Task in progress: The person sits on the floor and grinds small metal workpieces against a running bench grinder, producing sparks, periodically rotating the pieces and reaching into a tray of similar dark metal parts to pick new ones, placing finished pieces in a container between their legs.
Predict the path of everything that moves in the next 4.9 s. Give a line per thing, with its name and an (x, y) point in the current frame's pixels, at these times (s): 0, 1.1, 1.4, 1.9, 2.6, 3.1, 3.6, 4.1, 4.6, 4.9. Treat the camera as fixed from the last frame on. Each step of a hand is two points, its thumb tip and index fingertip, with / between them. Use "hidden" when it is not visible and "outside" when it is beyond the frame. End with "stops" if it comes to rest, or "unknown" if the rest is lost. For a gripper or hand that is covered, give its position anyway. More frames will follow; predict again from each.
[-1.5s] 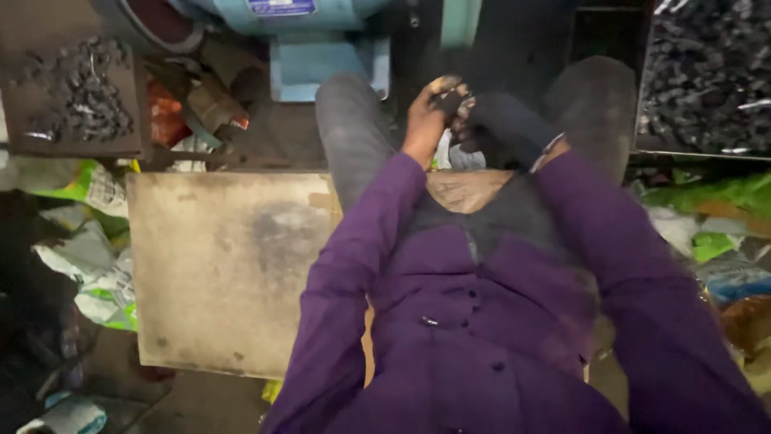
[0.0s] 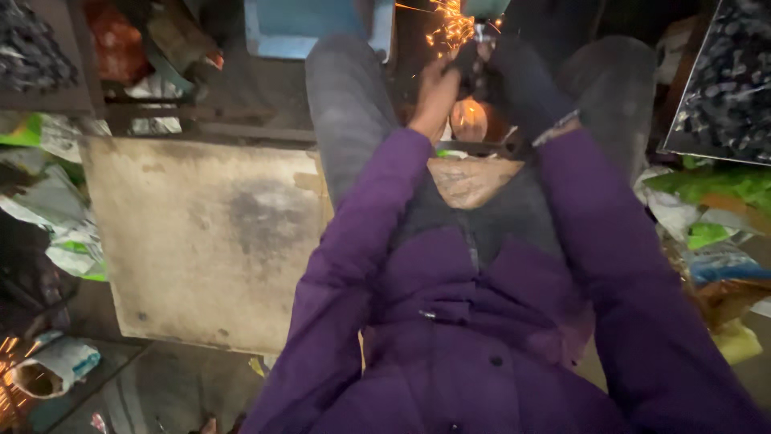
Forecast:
small metal workpiece: (482, 36) (481, 42) (496, 79) (492, 51) (488, 89) (485, 49) (491, 48) (481, 63) (501, 44) (480, 54)
left hand: (459, 69)/(471, 53) (468, 49)/(491, 27) (473, 103)/(499, 64) (466, 82)/(488, 47) (478, 114)/(488, 73) (465, 71)/(487, 46) (472, 62)/(483, 37) (459, 68)/(461, 33) (488, 74)/(495, 37) (467, 83)/(474, 45)
right hand: (484, 43)/(479, 53) (490, 36)/(481, 45) (502, 103)/(478, 84) (494, 74)/(480, 78) (497, 104)/(482, 79) (495, 62)/(482, 71) (497, 54)/(492, 52) (500, 51)/(487, 56) (510, 55)/(507, 54) (475, 79)/(470, 75)

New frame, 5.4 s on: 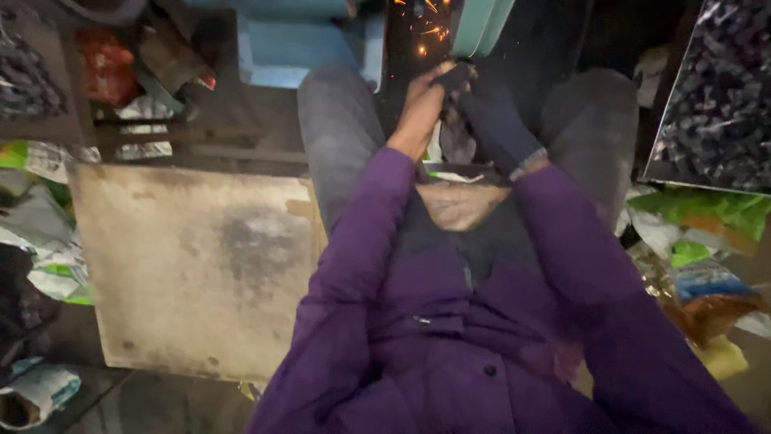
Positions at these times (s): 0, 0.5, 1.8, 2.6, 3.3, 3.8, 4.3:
small metal workpiece: (465, 75) (488, 59) hidden hidden hidden hidden hidden
small metal workpiece: hidden hidden hidden (613, 121) (527, 197) (456, 104) (466, 63)
left hand: (449, 81)/(462, 74) (457, 99)/(468, 63) (467, 171)/(498, 131) (556, 146)/(568, 103) (531, 214)/(528, 159) (454, 87)/(456, 62) (450, 85)/(464, 73)
right hand: (458, 91)/(456, 86) (503, 48)/(492, 48) (742, 40)/(737, 37) (660, 145)/(675, 142) (556, 235)/(575, 201) (460, 104)/(454, 114) (468, 74)/(463, 79)

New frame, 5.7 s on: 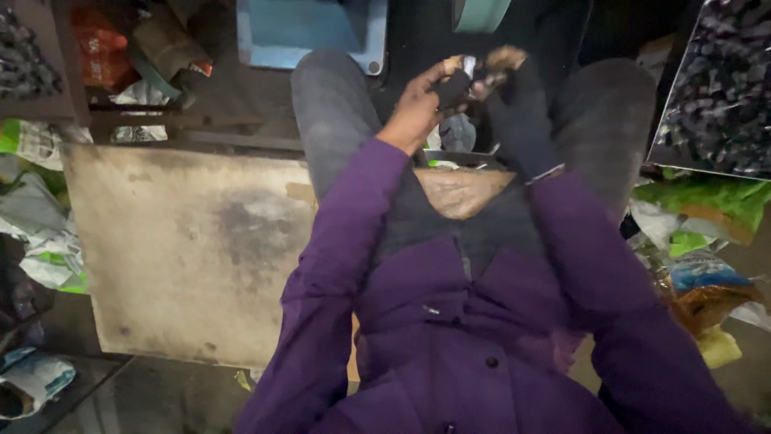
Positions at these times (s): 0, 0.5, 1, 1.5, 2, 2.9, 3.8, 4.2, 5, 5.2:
small metal workpiece: (472, 70) (490, 45) (474, 52) (468, 75) (499, 41) hidden hidden hidden hidden hidden
small metal workpiece: hidden hidden hidden hidden hidden hidden (453, 86) (470, 56) stops
left hand: (455, 88)/(465, 59) (478, 77)/(487, 40) (453, 84)/(464, 57) (453, 66)/(469, 64) (467, 92)/(482, 49) (459, 138)/(492, 106) (431, 84)/(436, 55) (448, 77)/(463, 63) (453, 63)/(472, 53) (456, 60)/(476, 45)
right hand: (481, 91)/(488, 72) (509, 38)/(496, 47) (463, 81)/(462, 81) (462, 89)/(463, 86) (523, 30)/(505, 31) (765, 72)/outside (465, 95)/(453, 99) (474, 60)/(468, 65) (483, 60)/(472, 65) (480, 46)/(473, 57)

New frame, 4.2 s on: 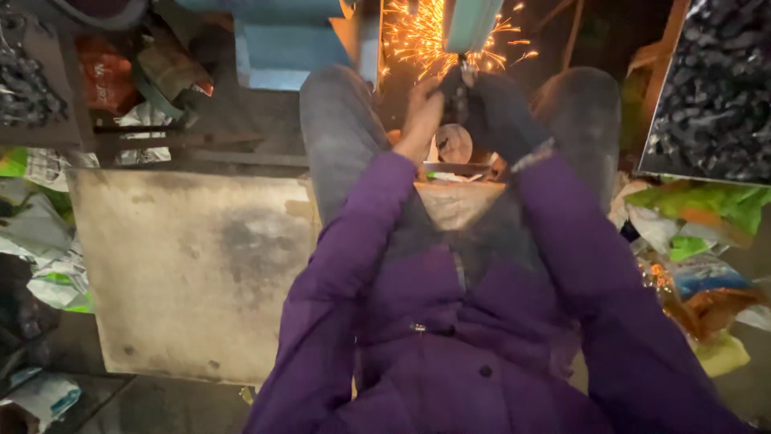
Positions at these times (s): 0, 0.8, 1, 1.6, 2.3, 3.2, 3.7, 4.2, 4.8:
small metal workpiece: (465, 72) (467, 70) (464, 69) (462, 91) (470, 66) (470, 95) (464, 101) (484, 58) hidden
left hand: (444, 92)/(458, 79) (448, 79)/(466, 70) (451, 76)/(470, 62) (439, 96)/(444, 66) (450, 94)/(462, 70) (453, 103)/(460, 79) (449, 95)/(449, 78) (459, 99)/(469, 60) (468, 159)/(502, 127)
right hand: (468, 76)/(462, 81) (476, 76)/(467, 81) (474, 63)/(467, 74) (482, 79)/(470, 79) (456, 88)/(453, 103) (472, 102)/(478, 99) (461, 109)/(471, 95) (494, 51)/(489, 53) (532, 92)/(533, 85)

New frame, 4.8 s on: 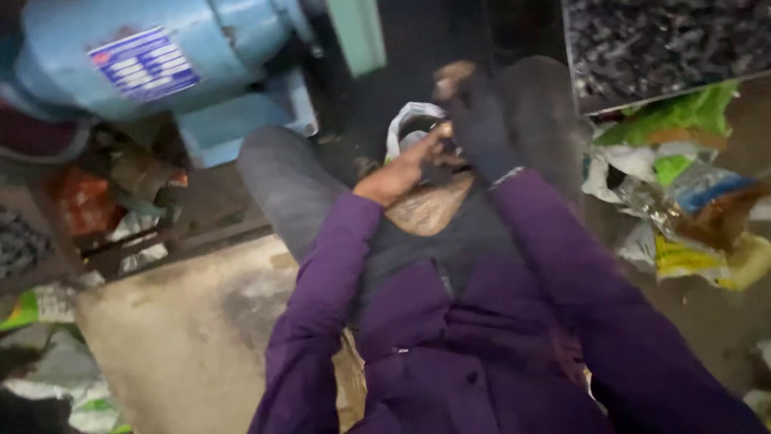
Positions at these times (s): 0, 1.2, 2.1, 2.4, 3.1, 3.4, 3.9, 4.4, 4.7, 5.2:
small metal workpiece: hidden (376, 114) (385, 112) (386, 79) (386, 94) (389, 97) (384, 84) (389, 116) (398, 67) (387, 82)
left hand: (421, 161)/(439, 122) (367, 135)/(362, 98) (370, 115)/(367, 94) (377, 112)/(380, 88) (383, 109)/(391, 90) (378, 96)/(391, 87) (376, 92)/(388, 74) (375, 115)/(375, 96) (403, 106)/(396, 68) (381, 108)/(385, 97)
right hand: (445, 83)/(445, 76) (398, 133)/(394, 137) (394, 122)/(388, 129) (393, 91)/(392, 96) (393, 106)/(382, 119) (391, 103)/(378, 112) (391, 78)/(388, 90) (395, 112)/(392, 106) (407, 60)/(401, 69) (387, 104)/(390, 112)

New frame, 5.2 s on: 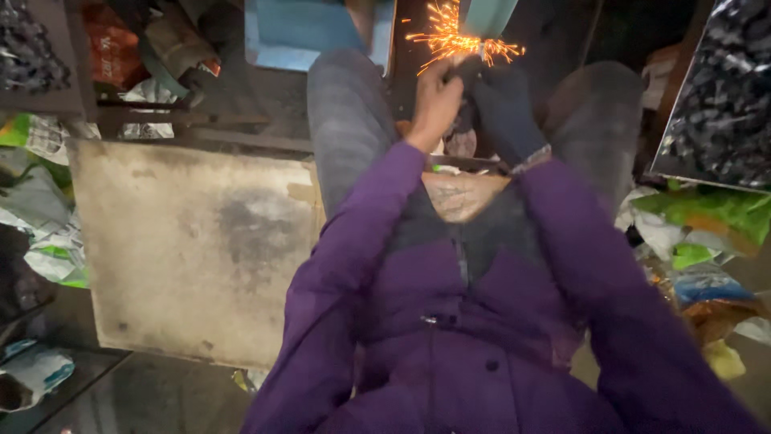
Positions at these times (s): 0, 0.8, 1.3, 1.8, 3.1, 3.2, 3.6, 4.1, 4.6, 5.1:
small metal workpiece: (478, 58) (502, 43) hidden hidden hidden hidden hidden hidden hidden hidden
small metal workpiece: hidden hidden hidden hidden (487, 59) (482, 66) (477, 56) (462, 95) (489, 60) (471, 64)
left hand: (458, 82)/(466, 71) (473, 82)/(482, 53) (472, 154)/(491, 134) (474, 128)/(492, 107) (458, 94)/(467, 55) (459, 85)/(470, 52) (457, 71)/(474, 50) (457, 85)/(462, 62) (473, 84)/(484, 54) (459, 73)/(471, 59)
right hand: (471, 80)/(468, 89) (515, 27)/(500, 37) (706, 70)/(726, 44) (728, 56)/(739, 35) (482, 75)/(477, 65) (478, 86)/(486, 76) (491, 55)/(483, 66) (469, 101)/(463, 92) (499, 71)/(492, 67) (473, 75)/(470, 83)

